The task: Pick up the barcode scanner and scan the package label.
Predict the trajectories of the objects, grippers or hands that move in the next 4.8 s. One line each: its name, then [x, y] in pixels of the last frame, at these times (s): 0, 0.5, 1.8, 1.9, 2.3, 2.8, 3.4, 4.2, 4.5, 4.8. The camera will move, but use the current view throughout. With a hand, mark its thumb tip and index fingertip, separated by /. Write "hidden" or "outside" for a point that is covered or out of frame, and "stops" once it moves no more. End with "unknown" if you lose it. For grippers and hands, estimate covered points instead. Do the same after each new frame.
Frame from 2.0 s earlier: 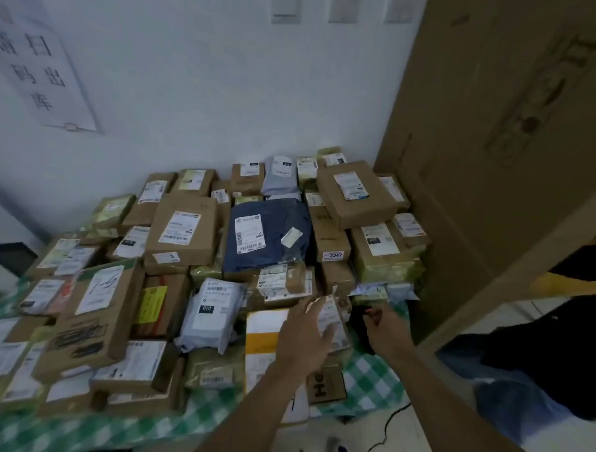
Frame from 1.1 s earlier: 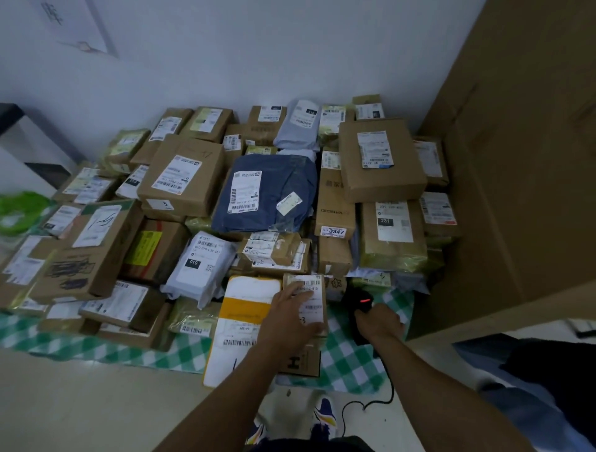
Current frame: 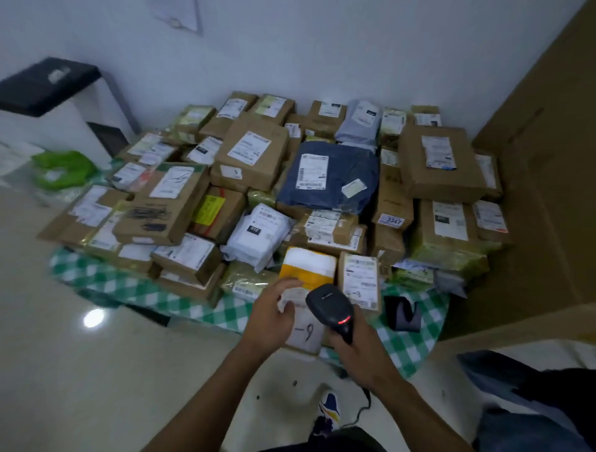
black barcode scanner: [332, 310] [130, 330] [1, 95] [13, 85] [85, 84] [129, 114] [124, 109] [103, 76] [90, 77] [94, 82]
small brown box with pale yellow label and blue spot: [142, 146] [142, 146] [142, 146] [142, 146] [142, 146] [142, 141] [133, 128] [104, 82] [107, 75] [111, 76]
left hand: [284, 306]/[301, 287] [66, 365]/[68, 347] outside/[1, 110] [21, 122]/[26, 109] [81, 122]/[90, 117] [125, 143]/[127, 146] [108, 131]/[111, 134] [89, 99]/[86, 78] [100, 95]/[91, 72] [106, 96]/[96, 72]
right hand: [329, 330]/[331, 313] [126, 357]/[123, 325] outside/[1, 101] outside/[16, 93] [74, 87]/[84, 91] [114, 113]/[134, 116] [111, 107]/[129, 109] [91, 82]/[101, 77] [84, 87]/[83, 77] [85, 87]/[90, 79]

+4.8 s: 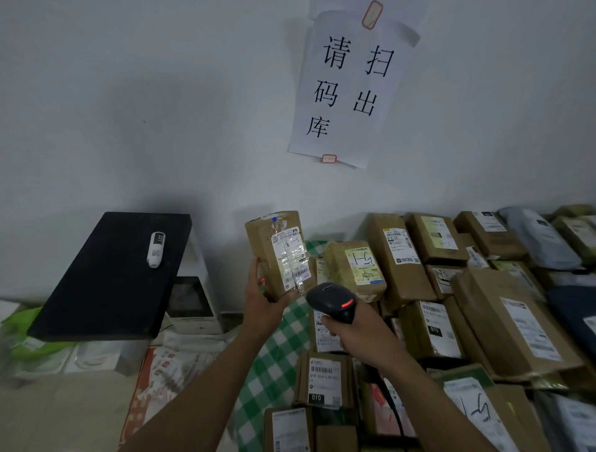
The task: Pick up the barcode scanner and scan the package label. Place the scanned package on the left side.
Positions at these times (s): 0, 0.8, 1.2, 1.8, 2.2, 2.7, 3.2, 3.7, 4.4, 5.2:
black barcode scanner: [334, 304] [333, 295] [328, 293] [335, 288] [366, 281] [407, 292] [418, 294] [403, 309] [368, 328] [366, 314]
small brown box with pale yellow label and blue spot: [282, 255] [280, 272] [279, 276] [287, 258] stops
yellow-taped box marked 5-1: [355, 268] [355, 268] [355, 268] [355, 268] [355, 268] [360, 270] [357, 281] [336, 297] [302, 282] [300, 284]
left hand: [298, 295]/[260, 256] [278, 295]/[262, 277] [272, 289]/[274, 281] [292, 274]/[281, 262] [313, 278]/[300, 270] [362, 288]/[336, 269] [362, 315]/[335, 284] [342, 333]/[317, 293] [312, 313]/[271, 279] [309, 315]/[284, 285]
right hand: [322, 316]/[323, 299] [323, 305]/[323, 294] [317, 300]/[319, 294] [325, 296]/[326, 293] [352, 288]/[355, 290] [393, 295]/[395, 296] [392, 295]/[405, 286] [371, 328]/[386, 302] [352, 342]/[360, 320] [352, 328]/[353, 311]

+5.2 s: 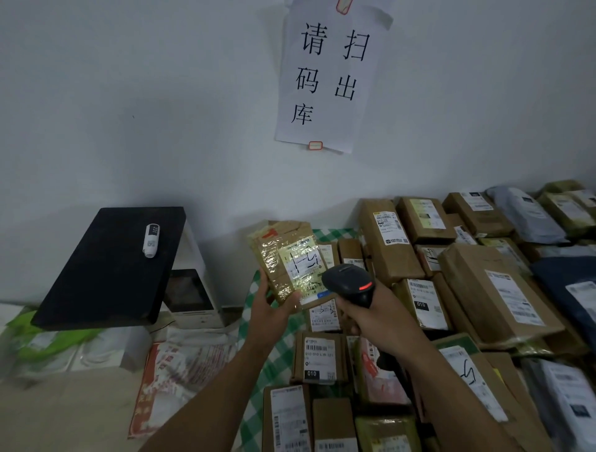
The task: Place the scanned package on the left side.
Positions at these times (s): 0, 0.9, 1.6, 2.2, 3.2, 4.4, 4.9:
black barcode scanner: [351, 285] [333, 301] [323, 305] [316, 340] [310, 362] [299, 354] [304, 361]
yellow-taped box marked 5-1: [290, 264] [272, 283] [272, 292] [274, 297] stops
long flat brown box with white label: [288, 420] [288, 420] [288, 420] [288, 420] [250, 390] [241, 332] [247, 394]
left hand: [299, 293]/[275, 266] [274, 304]/[255, 285] [269, 302]/[267, 296] [279, 386]/[268, 373] [227, 382]/[206, 353] [232, 333]/[200, 314] [235, 376]/[229, 357]
right hand: [338, 299]/[339, 284] [325, 316]/[325, 297] [314, 319]/[315, 305] [307, 353]/[306, 336] [299, 380]/[297, 363] [285, 375]/[289, 341] [293, 380]/[293, 355]

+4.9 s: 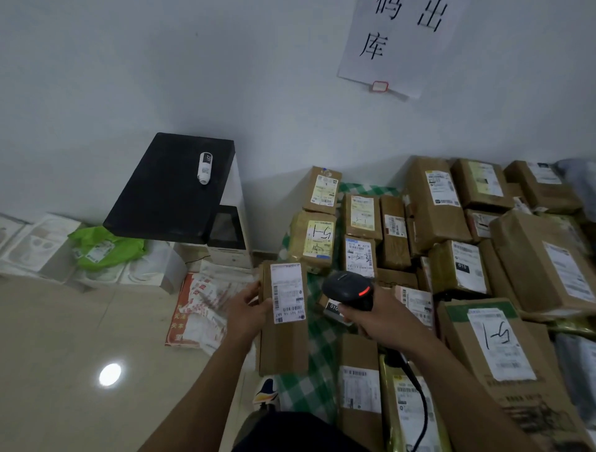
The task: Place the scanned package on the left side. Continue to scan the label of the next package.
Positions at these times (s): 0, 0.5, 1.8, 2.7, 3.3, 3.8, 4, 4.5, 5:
black barcode scanner: [350, 291] [356, 295] [411, 313] [420, 299] [366, 294] [355, 296] [356, 295] [374, 259] [388, 211]
small brown box with 010 label: [335, 310] [335, 310] [349, 310] [359, 294] [308, 261] [301, 261] [301, 262] [315, 238] [329, 171]
left hand: [277, 298]/[273, 282] [293, 311]/[282, 290] [342, 315]/[345, 292] [357, 309]/[344, 274] [309, 275]/[291, 248] [300, 276]/[281, 247] [299, 276]/[280, 247] [305, 245]/[293, 232] [322, 176]/[313, 180]
right hand: [338, 305]/[340, 284] [344, 308]/[346, 287] [395, 321]/[398, 308] [400, 302]/[408, 290] [352, 312]/[357, 284] [341, 312]/[347, 284] [341, 312]/[346, 281] [360, 270]/[364, 247] [375, 217]/[376, 218]

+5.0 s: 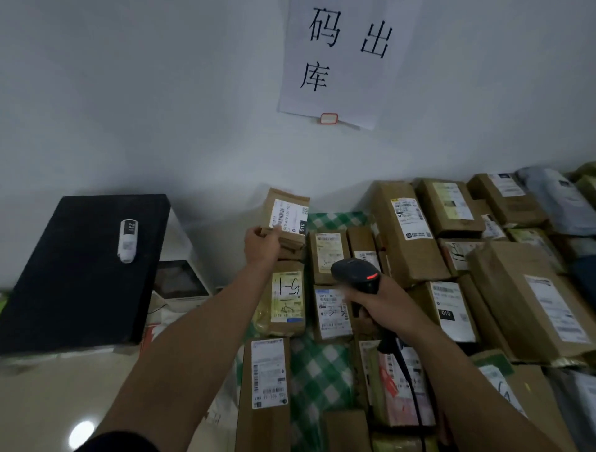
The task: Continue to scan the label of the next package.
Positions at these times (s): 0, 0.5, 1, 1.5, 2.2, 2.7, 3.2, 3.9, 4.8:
black barcode scanner: [358, 277] [358, 261] [373, 260] [390, 264] [401, 269] [412, 272] [424, 303] [419, 378] [403, 372]
small brown box with 010 label: [286, 217] [286, 204] stops
tape-wrapped brown box with pale yellow label: [330, 255] [330, 255] [331, 255] [336, 252] [344, 247] [339, 250] [363, 293] [336, 330] [330, 318]
left hand: [277, 226]/[268, 230] [279, 209]/[270, 218] [332, 260]/[328, 247] [336, 262]/[339, 248] [362, 264]/[336, 240] [343, 268]/[329, 240] [359, 317]/[344, 298] [344, 376]/[323, 327] [347, 360]/[306, 299]
right hand: [344, 287]/[345, 285] [345, 269]/[347, 271] [361, 267]/[360, 263] [376, 271]/[376, 265] [388, 276]/[388, 271] [398, 277]/[398, 272] [403, 315]/[415, 288] [396, 390]/[400, 368] [381, 392]/[379, 360]

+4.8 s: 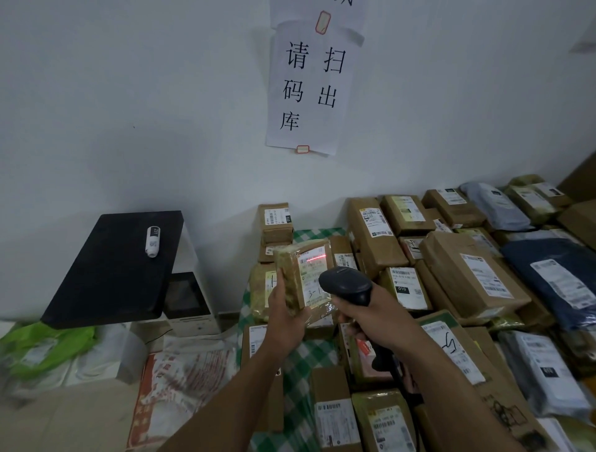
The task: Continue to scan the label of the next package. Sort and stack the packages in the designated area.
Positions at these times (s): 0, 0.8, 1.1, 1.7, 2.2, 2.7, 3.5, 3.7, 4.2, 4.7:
black barcode scanner: [347, 286] [336, 273] [335, 270] [351, 281] [360, 301] [366, 297] [375, 298] [377, 297] [363, 296] [355, 293]
tape-wrapped brown box with pale yellow label: [307, 281] [280, 250] [279, 249] [274, 250] stops
small box with scribbled white and blue label: [320, 327] [320, 327] [320, 327] [320, 327] [319, 315] [327, 309] [328, 306] [333, 304] [316, 286] [312, 286]
left hand: [319, 304]/[289, 267] [272, 267]/[270, 249] [268, 256]/[266, 243] [313, 306]/[308, 299] [321, 319]/[315, 319] [331, 318]/[322, 309] [335, 324]/[318, 301] [328, 319]/[313, 299] [319, 307]/[297, 269] [311, 305]/[289, 272]
right hand: [333, 298]/[333, 283] [323, 280]/[323, 268] [322, 278]/[326, 266] [340, 289]/[340, 280] [349, 310]/[351, 312] [350, 301]/[360, 289] [355, 320]/[365, 299] [360, 315]/[366, 303] [350, 307]/[348, 298] [343, 306]/[343, 304]

